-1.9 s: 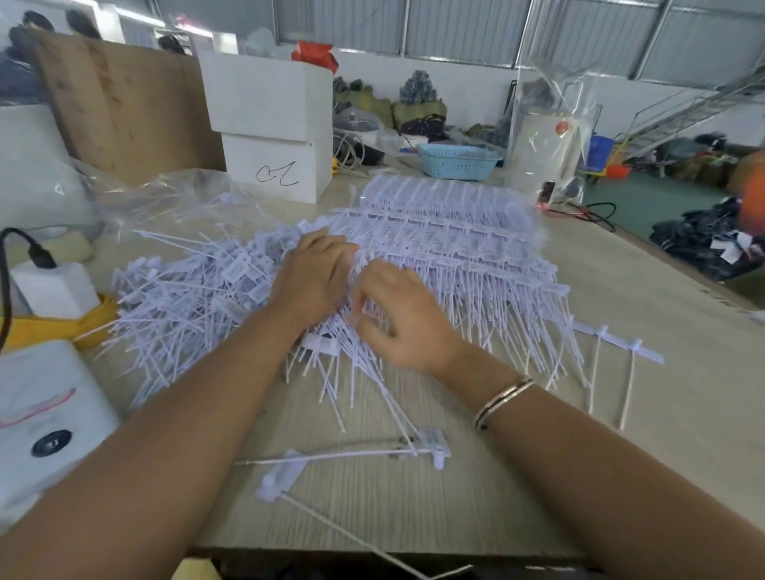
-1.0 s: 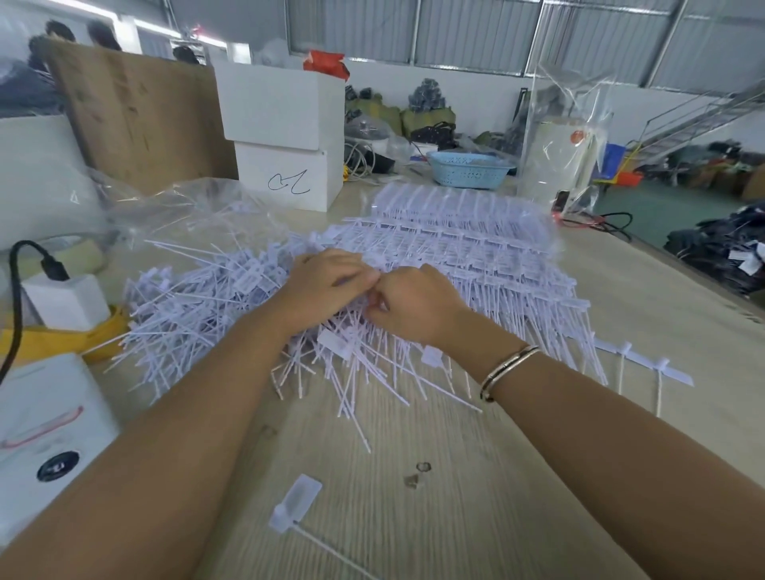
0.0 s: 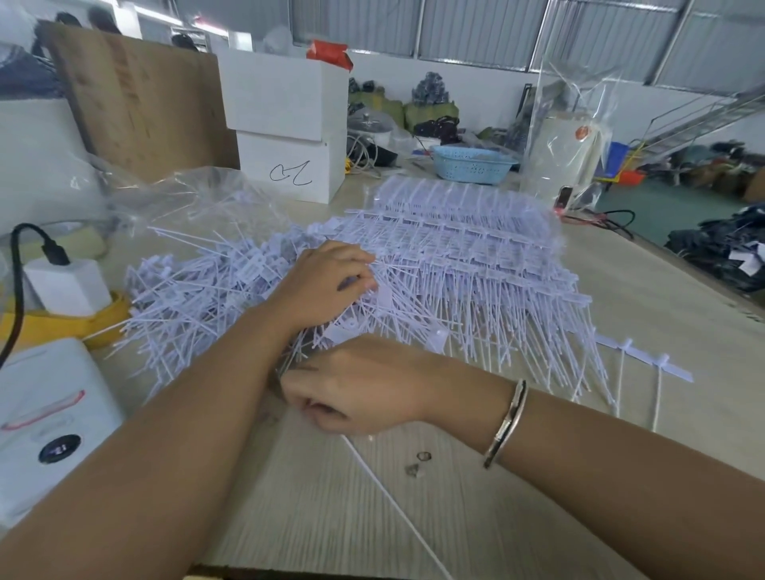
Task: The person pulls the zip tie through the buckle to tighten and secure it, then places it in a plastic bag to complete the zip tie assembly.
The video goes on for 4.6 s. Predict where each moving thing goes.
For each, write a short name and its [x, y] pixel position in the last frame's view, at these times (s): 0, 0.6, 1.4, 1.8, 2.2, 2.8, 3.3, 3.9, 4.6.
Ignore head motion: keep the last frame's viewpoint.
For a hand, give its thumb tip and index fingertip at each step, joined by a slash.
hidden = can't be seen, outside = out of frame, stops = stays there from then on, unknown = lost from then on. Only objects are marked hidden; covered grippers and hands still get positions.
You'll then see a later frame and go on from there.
white zip tie with tag: [368, 470] [358, 243] hidden hidden hidden hidden hidden hidden hidden
left hand: [372, 277]/[374, 283] [335, 216]/[351, 216] [356, 234]/[366, 215] [397, 307]/[376, 294] [364, 296]/[356, 288] [344, 274]/[338, 272] [365, 273]/[357, 269] [356, 272]/[355, 272] [355, 267]/[354, 268]
right hand: [310, 400]/[307, 393] [360, 226]/[357, 219] [329, 284]/[334, 258] [399, 284]/[403, 258] [416, 299]/[418, 264] [449, 303]/[446, 268] [418, 227]/[413, 224] [388, 230]/[401, 218] [396, 232]/[412, 243]

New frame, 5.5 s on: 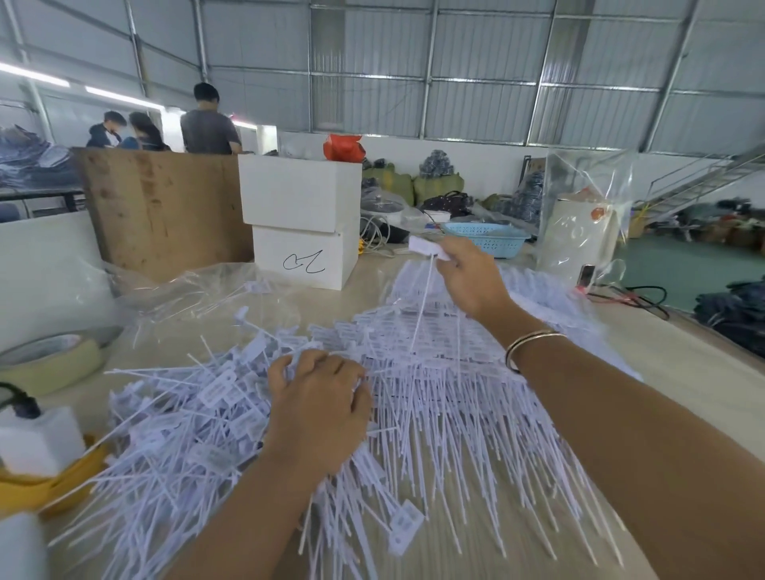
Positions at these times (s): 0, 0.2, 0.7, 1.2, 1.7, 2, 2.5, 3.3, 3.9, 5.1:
strip of joined white zip ties: [502, 293] [510, 293] [490, 337] [484, 316] [483, 322] [485, 328] [479, 319] [447, 301] [459, 414] [518, 427]
left hand: [363, 375]/[364, 371] [362, 381]/[367, 363] [409, 309]/[411, 329] [359, 282]/[365, 286] [340, 292]/[343, 295] [354, 301]/[361, 308] [339, 293]/[348, 303] [307, 270]/[313, 272] [384, 341]/[391, 348] [381, 327]/[362, 361]
right hand: [441, 257]/[434, 250] [471, 214]/[463, 217] [416, 332]/[412, 329] [500, 298]/[501, 332] [547, 326]/[542, 327] [529, 333]/[531, 318] [543, 315]/[558, 294] [570, 271]/[551, 266] [444, 349]/[433, 326] [447, 367]/[436, 361]

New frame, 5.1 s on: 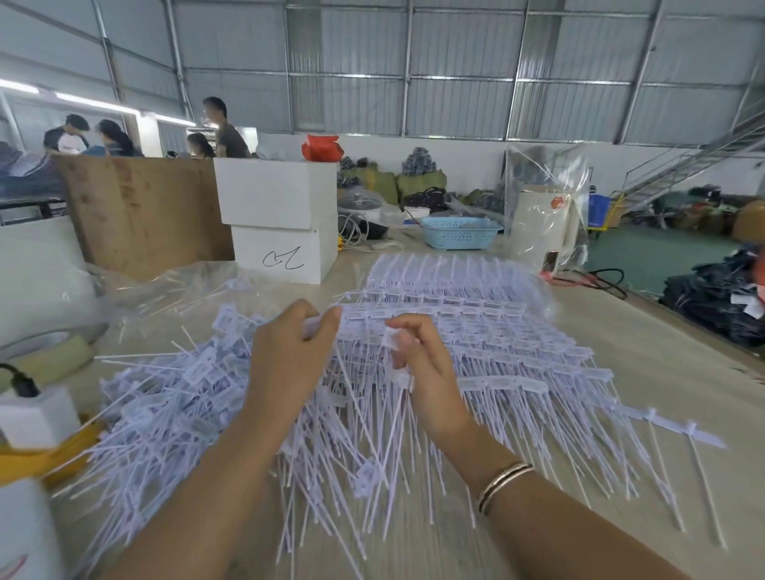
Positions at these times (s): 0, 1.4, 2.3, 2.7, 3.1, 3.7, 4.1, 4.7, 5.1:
white zip tie with tag: hidden [348, 393] [290, 355] hidden hidden hidden hidden hidden hidden
white zip tie with tag: hidden hidden hidden [367, 366] [361, 383] [336, 372] [286, 358] hidden hidden
left hand: [338, 305]/[322, 336] [356, 331]/[360, 363] [294, 293]/[279, 308] [353, 327]/[341, 335] [361, 344]/[359, 365] [327, 318]/[336, 354] [297, 310]/[270, 310] [371, 360]/[359, 369] [359, 353]/[356, 367]
right hand: [395, 336]/[386, 332] [362, 356]/[350, 360] [389, 348]/[376, 355] [372, 359]/[377, 323] [371, 360]/[357, 367] [367, 353]/[360, 362] [394, 361]/[370, 363] [375, 371]/[366, 358] [365, 366]/[362, 375]

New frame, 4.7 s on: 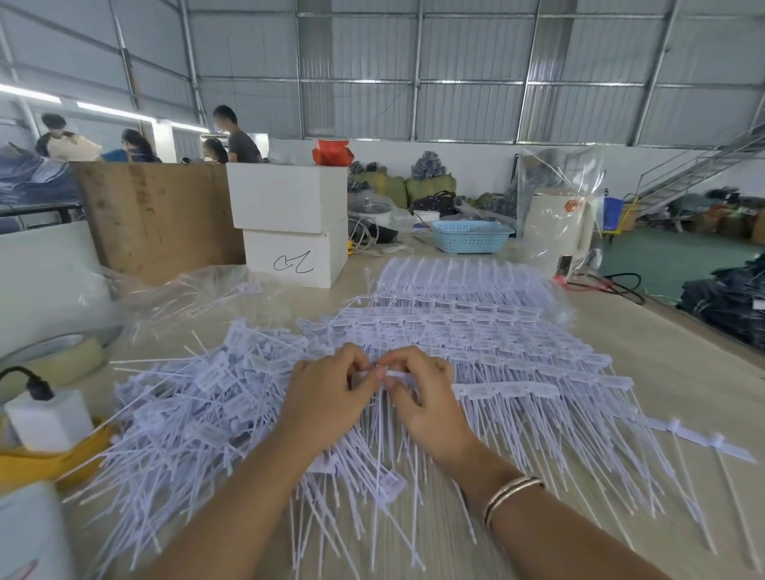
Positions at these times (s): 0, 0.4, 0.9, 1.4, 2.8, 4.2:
strip of joined white zip ties: [469, 392] [465, 390] [479, 393] [475, 397] [450, 386] [433, 370]
white zip tie with tag: [380, 401] [373, 404] [354, 382] hidden hidden hidden
left hand: [382, 365]/[370, 374] [370, 358]/[367, 373] [337, 324]/[339, 338] [304, 319]/[293, 318] [370, 357]/[364, 393] [386, 352]/[380, 369]
right hand: [386, 376]/[377, 364] [376, 371]/[373, 381] [393, 359]/[383, 368] [412, 377]/[396, 358] [376, 380]/[388, 392] [385, 367]/[384, 383]

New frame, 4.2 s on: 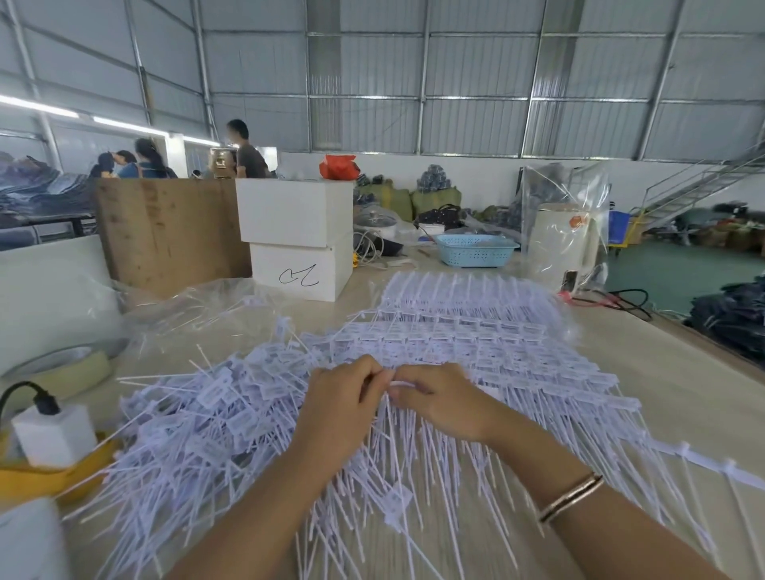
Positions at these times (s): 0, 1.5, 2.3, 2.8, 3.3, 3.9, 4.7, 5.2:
strip of joined white zip ties: [436, 389] [438, 393] [425, 379] [464, 368] [434, 383] [412, 383] [422, 371] [404, 386]
white zip tie with tag: hidden hidden [390, 402] [355, 377] hidden hidden hidden hidden
white zip tie with tag: hidden hidden hidden hidden [406, 383] [385, 401] [306, 369] hidden
left hand: [389, 370]/[383, 386] [397, 366]/[381, 382] [378, 355]/[375, 373] [322, 325]/[326, 336] [384, 354]/[372, 356] [384, 365]/[378, 386] [304, 318]/[291, 333] [395, 367]/[383, 377]
right hand: [388, 385]/[387, 401] [394, 389]/[384, 357] [386, 368]/[401, 380] [421, 341]/[425, 357] [417, 376]/[380, 334] [390, 389]/[398, 396] [392, 360]/[391, 359] [387, 395]/[370, 356]

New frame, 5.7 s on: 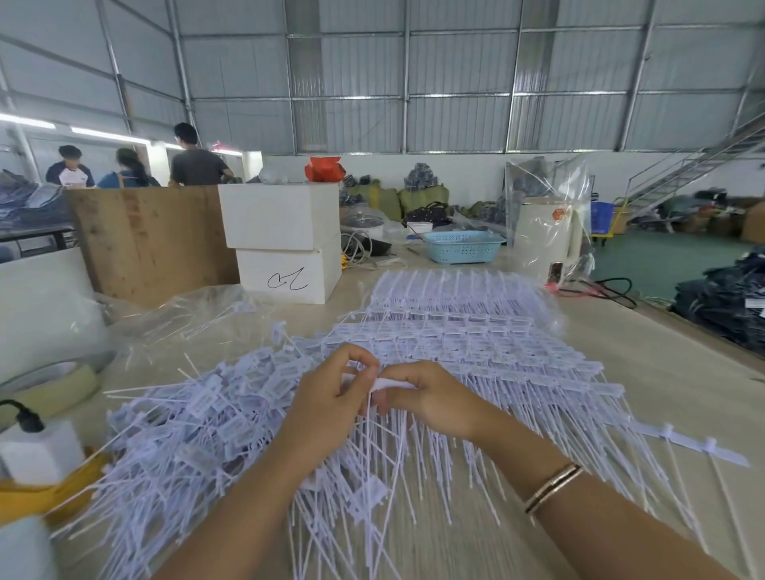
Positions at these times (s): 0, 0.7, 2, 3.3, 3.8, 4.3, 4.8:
strip of joined white zip ties: [385, 386] [411, 364] hidden hidden hidden hidden hidden
strip of joined white zip ties: hidden [444, 327] [444, 328] [476, 370] [474, 378] [471, 378] [461, 380]
white zip tie with tag: [368, 413] [286, 365] hidden hidden hidden hidden hidden
left hand: [375, 364]/[380, 368] [282, 332]/[279, 342] [344, 381]/[336, 417] [377, 380]/[369, 398] [379, 377]/[367, 406] [371, 365]/[367, 409] [377, 362]/[375, 396]
right hand: [375, 393]/[371, 402] [406, 359]/[386, 353] [373, 338]/[375, 322] [412, 366]/[414, 367] [379, 392]/[385, 395] [381, 385]/[377, 388] [386, 384]/[384, 383]

